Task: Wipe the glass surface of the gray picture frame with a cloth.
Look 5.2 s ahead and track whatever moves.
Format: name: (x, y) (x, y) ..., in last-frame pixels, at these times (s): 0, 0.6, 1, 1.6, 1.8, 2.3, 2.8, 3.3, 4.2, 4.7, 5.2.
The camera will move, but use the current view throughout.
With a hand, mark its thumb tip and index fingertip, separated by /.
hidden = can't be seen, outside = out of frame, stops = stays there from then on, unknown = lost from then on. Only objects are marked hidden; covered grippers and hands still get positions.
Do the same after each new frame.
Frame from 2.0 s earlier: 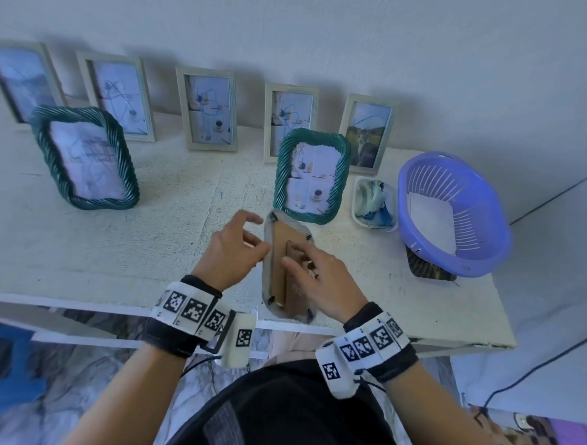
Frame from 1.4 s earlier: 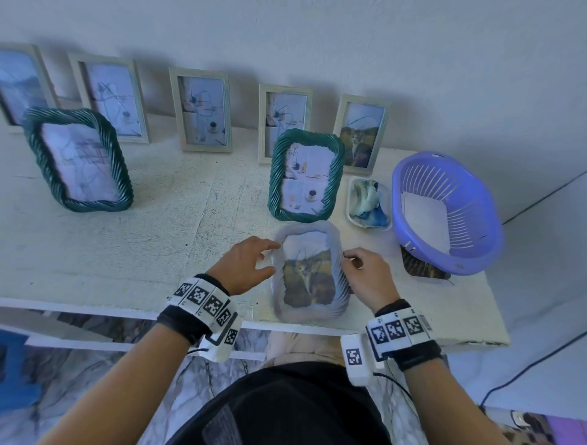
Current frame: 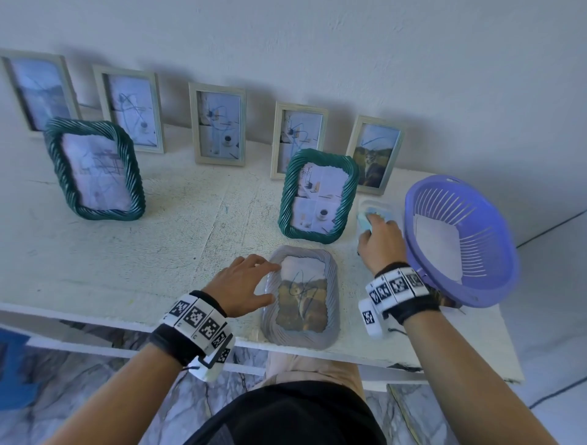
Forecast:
blue and white cloth: (369, 220) (309, 265) (304, 266) (294, 279) (302, 268) (295, 265) (289, 287) (291, 296) (306, 296) (314, 290) (308, 264)
left hand: (275, 293)/(279, 262) (279, 302)/(287, 256) stops
right hand: (369, 231)/(367, 214) (313, 278)/(306, 261) (314, 274)/(304, 266) (312, 298)/(298, 288) (316, 277)/(301, 267) (313, 282)/(302, 269) (305, 297)/(292, 291) (305, 300)/(294, 297) (317, 298)/(309, 297) (324, 287)/(317, 288) (317, 266)/(314, 267)

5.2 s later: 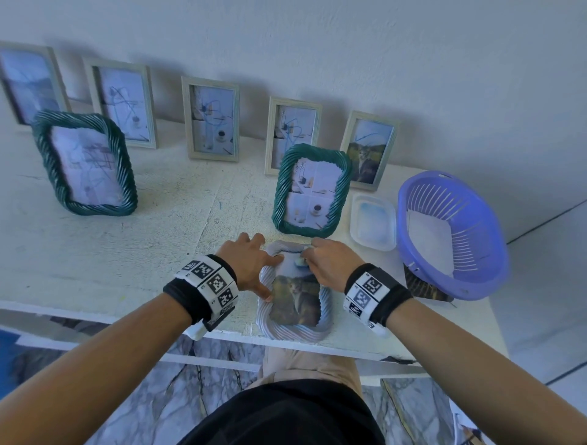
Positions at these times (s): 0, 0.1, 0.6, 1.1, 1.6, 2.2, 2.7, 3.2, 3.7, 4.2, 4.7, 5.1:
blue and white cloth: (302, 259) (298, 263) (306, 284) (301, 296) (296, 306) (299, 297) (306, 292) (303, 296) (291, 310) (281, 307) (278, 260) (289, 303)
right hand: (310, 261)/(308, 262) (309, 263)/(304, 265) (313, 283)/(308, 285) (309, 297)/(300, 299) (305, 305)/(296, 302) (311, 294)/(302, 291) (320, 295)/(311, 291) (316, 301)/(307, 299) (306, 310)/(295, 311) (300, 317)/(291, 311) (282, 265)/(287, 255) (300, 303)/(291, 298)

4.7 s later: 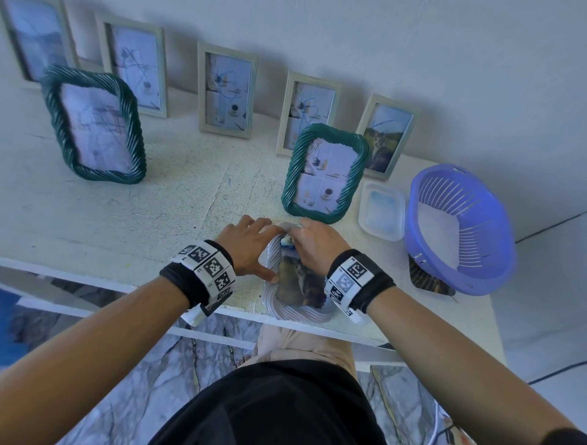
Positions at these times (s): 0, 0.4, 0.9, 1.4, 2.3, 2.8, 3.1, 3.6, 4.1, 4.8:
gray rope-pattern picture frame: (300, 274) (300, 274) (300, 274) (300, 274) (300, 274) (305, 273) (301, 271) (290, 236) (284, 237) (281, 237)
blue and white cloth: (287, 240) (296, 284) (316, 240) (307, 298) (373, 196) (381, 212) stops
left hand: (279, 280)/(282, 230) (281, 279)/(289, 234) (281, 280)/(289, 236) (282, 278)/(288, 234) (282, 278)/(288, 234) (284, 273)/(277, 236) (295, 262)/(274, 237) (295, 215)/(293, 211) (296, 227)/(277, 195) (223, 187)/(248, 206)
right hand: (289, 246)/(294, 237) (305, 284)/(296, 280) (325, 238)/(321, 238) (315, 296)/(309, 296) (372, 207)/(382, 192) (331, 263)/(342, 239) (333, 259)/(329, 271) (296, 246)/(299, 229) (322, 243)/(327, 234) (330, 205)/(299, 219)

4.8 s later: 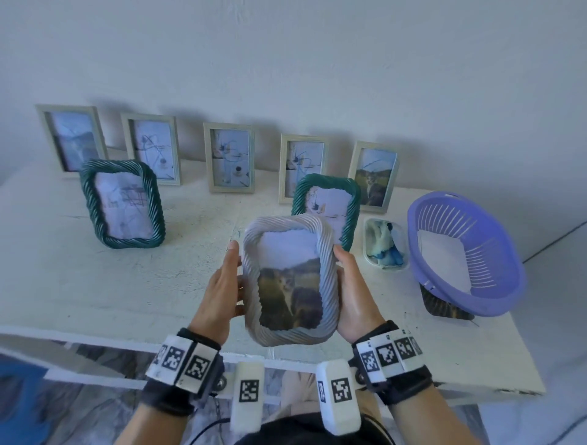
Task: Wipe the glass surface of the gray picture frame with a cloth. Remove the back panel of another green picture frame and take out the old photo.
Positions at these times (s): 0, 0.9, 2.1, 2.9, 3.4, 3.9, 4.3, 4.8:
gray rope-pattern picture frame: (290, 280) (245, 204) stops
green rope-pattern picture frame: (123, 204) (123, 204) (123, 204) (226, 250) (287, 302) (287, 318) (284, 316) (304, 323)
old photo of furniture: (124, 205) (124, 205) (124, 205) (225, 248) (287, 300) hidden hidden hidden
left hand: (233, 242)/(257, 255) (205, 170)/(220, 194) (99, 192)/(98, 183) (188, 235)/(184, 223) (289, 303)/(245, 260) (289, 306)/(278, 271) (267, 306)/(282, 301) (276, 303)/(275, 287)
right hand: (330, 245)/(305, 260) (278, 198)/(277, 184) (164, 203)/(169, 181) (259, 235)/(258, 221) (318, 295)/(320, 275) (318, 299)/(308, 296) (323, 310)/(321, 298) (342, 320)/(341, 309)

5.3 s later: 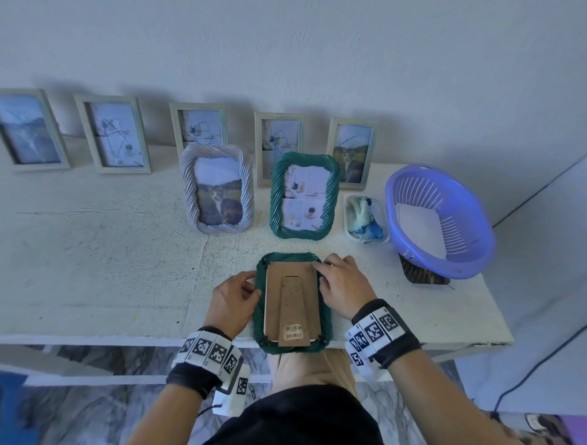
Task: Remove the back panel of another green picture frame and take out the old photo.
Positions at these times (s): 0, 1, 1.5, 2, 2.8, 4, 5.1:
left hand: (258, 288)/(257, 272) (259, 282)/(258, 272) (271, 259)/(257, 265) (285, 282)/(255, 256) (294, 311)/(261, 268) (278, 336)/(260, 278) (263, 333)/(266, 293)
right hand: (322, 277)/(311, 260) (305, 294)/(305, 273) (308, 288)/(306, 272) (322, 302)/(314, 290) (340, 329)/(326, 338) (316, 309)/(298, 305) (273, 312)/(288, 295)

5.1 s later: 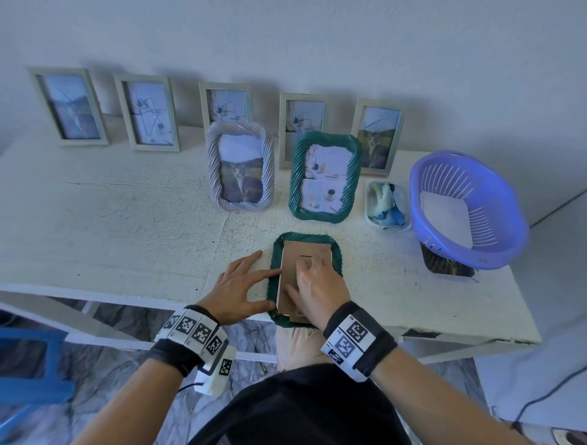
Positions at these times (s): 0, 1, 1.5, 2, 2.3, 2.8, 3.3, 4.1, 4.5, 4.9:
brown cardboard back panel: (303, 278) (365, 267) (366, 281) (370, 283) stops
old photo of furniture: hidden (305, 278) (305, 278) (305, 278) (305, 278) (307, 267) (315, 254) (416, 278) (436, 283) (445, 265)
left hand: (275, 304)/(281, 269) (275, 306)/(280, 273) (276, 305)/(281, 271) (275, 305)/(281, 271) (275, 305)/(280, 270) (274, 305)/(280, 270) (274, 305)/(280, 271) (337, 248)/(338, 230) (427, 237)/(438, 217) (435, 221)/(437, 212)
right hand: (286, 286)/(301, 272) (376, 263)/(364, 247) (357, 282)/(361, 276) (301, 322)/(309, 306) (301, 314)/(305, 302) (316, 295)/(306, 280) (337, 288)/(317, 253) (435, 306)/(431, 286) (459, 318)/(448, 306) (463, 287)/(452, 280)

